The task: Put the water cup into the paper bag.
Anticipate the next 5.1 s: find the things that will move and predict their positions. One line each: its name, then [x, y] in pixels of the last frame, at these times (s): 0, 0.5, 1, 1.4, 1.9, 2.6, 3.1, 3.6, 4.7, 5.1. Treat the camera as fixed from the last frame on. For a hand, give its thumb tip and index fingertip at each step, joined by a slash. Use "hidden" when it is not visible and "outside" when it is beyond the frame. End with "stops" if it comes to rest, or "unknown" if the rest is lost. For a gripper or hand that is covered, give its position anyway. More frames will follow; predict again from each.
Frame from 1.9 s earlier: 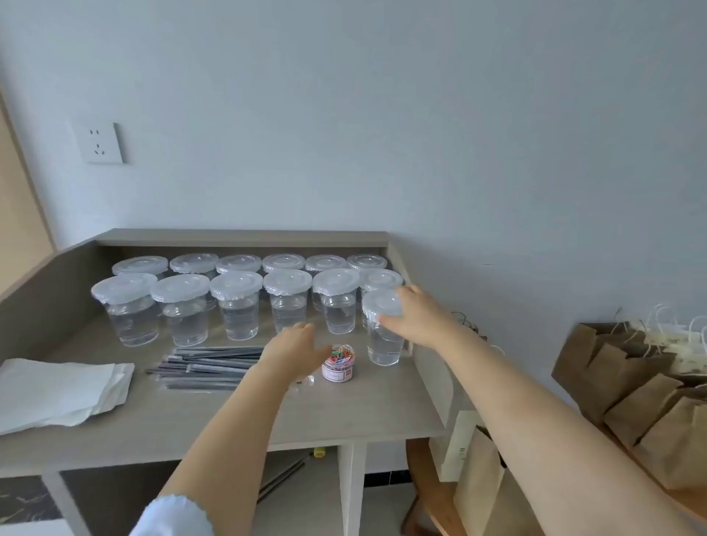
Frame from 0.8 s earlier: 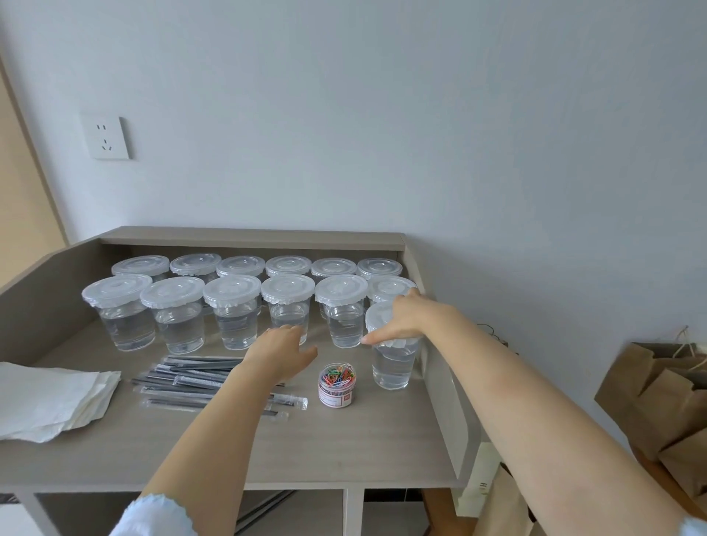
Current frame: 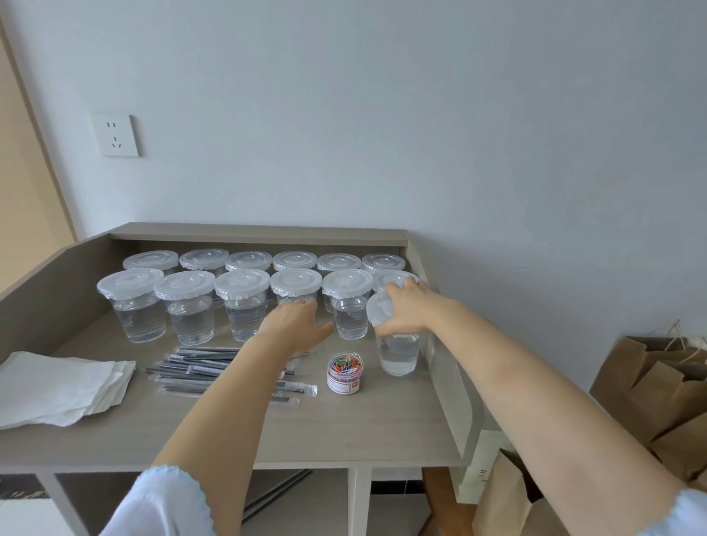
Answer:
clear lidded water cup: [398, 336] [466, 296] [694, 436] outside outside [643, 425] [630, 423] [626, 448] [587, 498] [571, 514]
brown paper bag: [513, 503] [513, 503] [513, 503] [513, 503] [513, 503] [513, 503] [529, 528] [536, 531] outside outside
left hand: [331, 318]/[310, 317] [401, 302]/[380, 294] [570, 380]/[541, 349] [649, 449]/[605, 413] [644, 482]/[602, 445] [550, 460]/[541, 461] [550, 480]/[530, 466] [565, 512]/[519, 449] [561, 518]/[515, 451] [567, 522]/[520, 452]
right hand: [377, 333]/[390, 295] [447, 283]/[466, 242] [658, 414]/[682, 361] outside outside [628, 425]/[612, 372] [620, 431]/[597, 377] [629, 478]/[586, 410] [603, 526]/[542, 469] [591, 533]/[530, 494]

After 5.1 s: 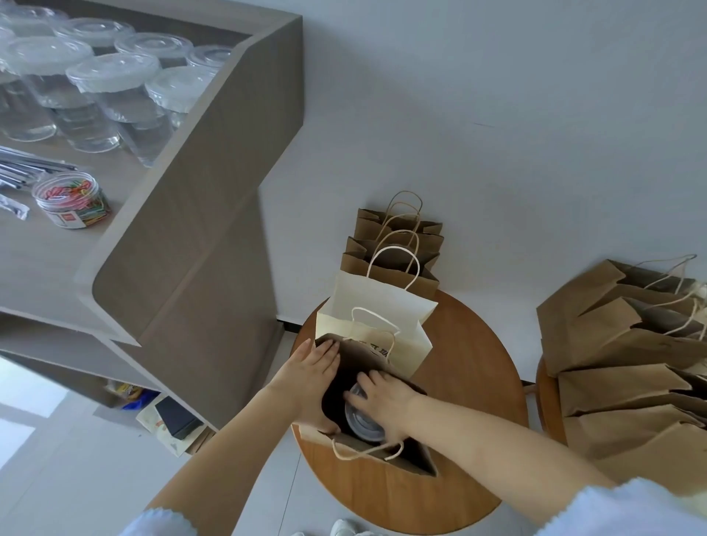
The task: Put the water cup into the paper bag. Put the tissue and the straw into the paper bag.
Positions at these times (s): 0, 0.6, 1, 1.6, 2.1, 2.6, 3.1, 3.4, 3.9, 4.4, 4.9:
clear lidded water cup: [366, 413] [373, 421] [377, 420] [381, 426] [388, 435] hidden hidden hidden hidden hidden hidden
brown paper bag: [365, 422] [372, 410] [373, 408] [368, 413] [343, 441] stops
left hand: [344, 420]/[344, 345] [342, 414]/[342, 346] [342, 412]/[341, 345] [355, 372]/[352, 323] [355, 345]/[356, 304] [311, 404]/[302, 354] outside outside outside outside outside
right hand: [378, 434]/[341, 383] [378, 420]/[355, 392] [383, 422]/[358, 392] [381, 393]/[370, 366] [395, 350]/[394, 330] [346, 408]/[351, 365] outside outside outside outside outside

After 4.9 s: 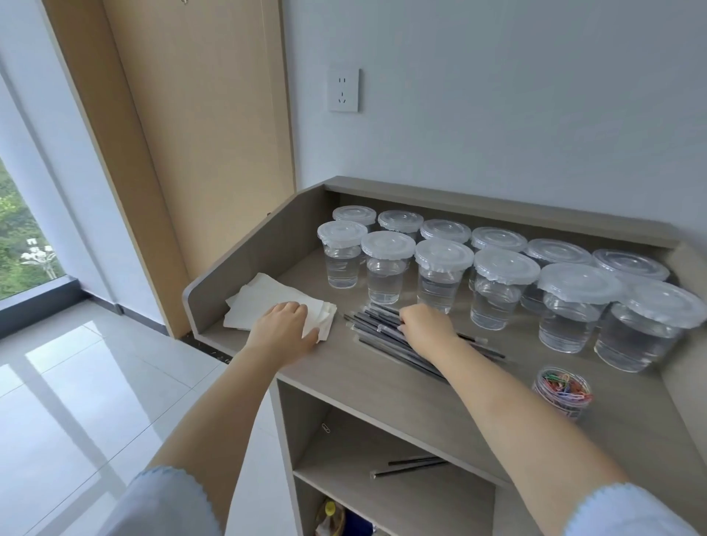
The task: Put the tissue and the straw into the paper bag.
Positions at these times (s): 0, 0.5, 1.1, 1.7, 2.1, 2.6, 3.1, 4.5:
white tissue: [274, 303] [274, 303] [276, 305] [282, 280] [316, 261] [354, 300] [526, 341] outside
wrapped black straw: hidden [426, 321] [420, 323] [386, 287] [330, 240] [350, 288] [517, 326] outside
left hand: [317, 322]/[304, 314] [316, 337]/[297, 316] [305, 322]/[298, 328] [280, 265]/[286, 274] [291, 226]/[304, 228] [330, 245]/[357, 250] [458, 285]/[454, 294] outside
right hand: [403, 321]/[408, 326] [396, 303]/[400, 306] [383, 302]/[387, 306] [369, 280]/[371, 283] [345, 218]/[347, 214] [371, 253]/[377, 238] [530, 287]/[529, 275] outside

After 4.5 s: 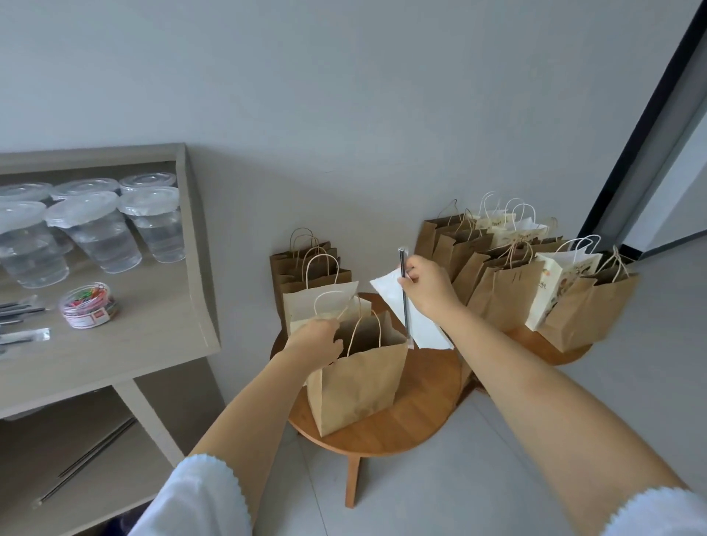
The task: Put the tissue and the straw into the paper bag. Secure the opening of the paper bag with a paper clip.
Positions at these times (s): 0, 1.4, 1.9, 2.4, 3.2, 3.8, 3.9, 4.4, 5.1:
brown paper bag: [357, 379] [352, 395] [353, 391] [349, 378] stops
white tissue: [416, 309] [348, 332] [347, 356] hidden hidden hidden hidden hidden hidden
wrapped black straw: [405, 298] [349, 325] [359, 361] hidden hidden hidden hidden hidden hidden
left hand: [341, 335]/[340, 326] [343, 361]/[321, 329] [344, 356]/[320, 325] [328, 286]/[309, 277] [90, 274]/[51, 271] [12, 311]/outside [21, 312]/[6, 304] [13, 307]/outside [13, 309]/outside
right hand: [400, 275]/[401, 271] [350, 324]/[344, 325] [347, 321]/[335, 305] [324, 264]/[311, 254] [145, 218]/[136, 211] [94, 270]/[81, 267] [107, 276]/[92, 278] [93, 294]/[97, 299] [72, 285]/[77, 290]

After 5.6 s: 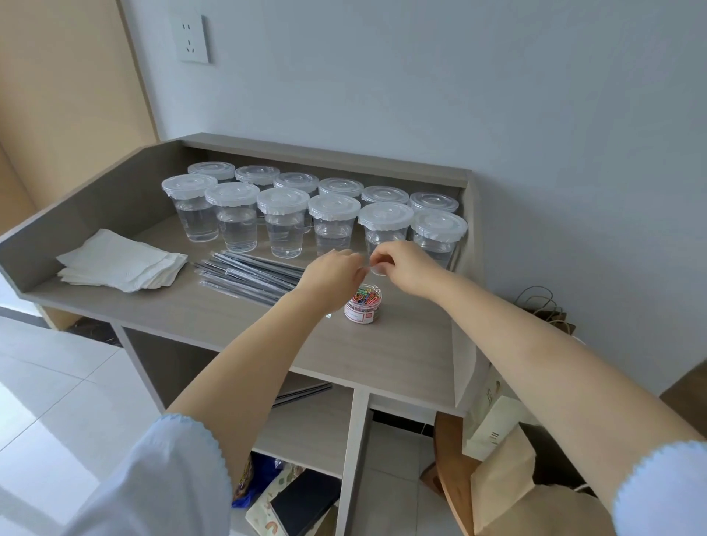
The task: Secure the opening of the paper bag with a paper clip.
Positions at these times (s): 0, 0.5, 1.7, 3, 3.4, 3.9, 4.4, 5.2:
brown paper bag: [530, 492] [530, 492] [530, 492] [541, 505] [543, 505] [544, 505] stops
small paper clip: [368, 266] [403, 248] outside [632, 462] [618, 475] [612, 480] [602, 474] hidden
left hand: [363, 260]/[362, 257] [397, 250]/[395, 260] [624, 461]/[611, 455] [549, 465]/[536, 448] [543, 460]/[538, 443] [569, 476]/[556, 453] [570, 455]/[556, 458] [569, 456]/[561, 453]
right hand: [378, 264]/[370, 265] [408, 249]/[407, 246] outside [637, 453]/[621, 450] [621, 464]/[606, 462] [611, 470]/[598, 466] [601, 471]/[592, 471] [595, 455]/[583, 455]

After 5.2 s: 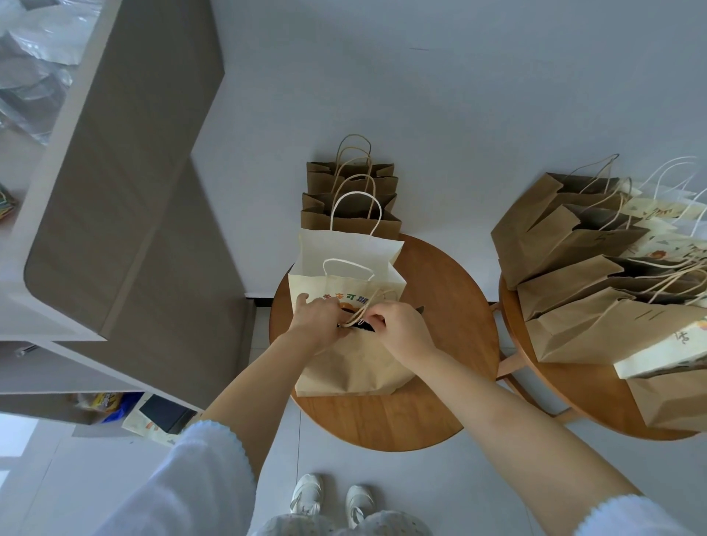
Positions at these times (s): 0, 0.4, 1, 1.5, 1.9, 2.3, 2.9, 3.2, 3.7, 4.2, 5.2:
brown paper bag: [352, 358] [351, 359] [351, 361] [350, 361] [349, 360] [349, 363] [355, 364] [357, 372] [359, 370] [357, 366] [371, 362]
small paper clip: hidden hidden [360, 328] [355, 333] [351, 330] [356, 332] [384, 362] stops
left hand: [349, 321]/[349, 318] [348, 321]/[350, 324] [350, 322]/[344, 323] [354, 324]/[341, 325] [349, 319]/[344, 324] [351, 322]/[344, 327] [345, 332]/[329, 293] [324, 355]/[300, 315] [317, 344]/[316, 333] [309, 329]/[315, 313] [348, 316]/[350, 308]
right hand: [369, 316]/[361, 317] [369, 322]/[364, 325] [366, 316]/[360, 320] [365, 320]/[358, 323] [365, 338]/[350, 318] [373, 349]/[353, 319] [400, 352]/[415, 333] [404, 358]/[412, 339] [399, 344]/[397, 336] [402, 338]/[406, 325] [421, 337]/[437, 349]

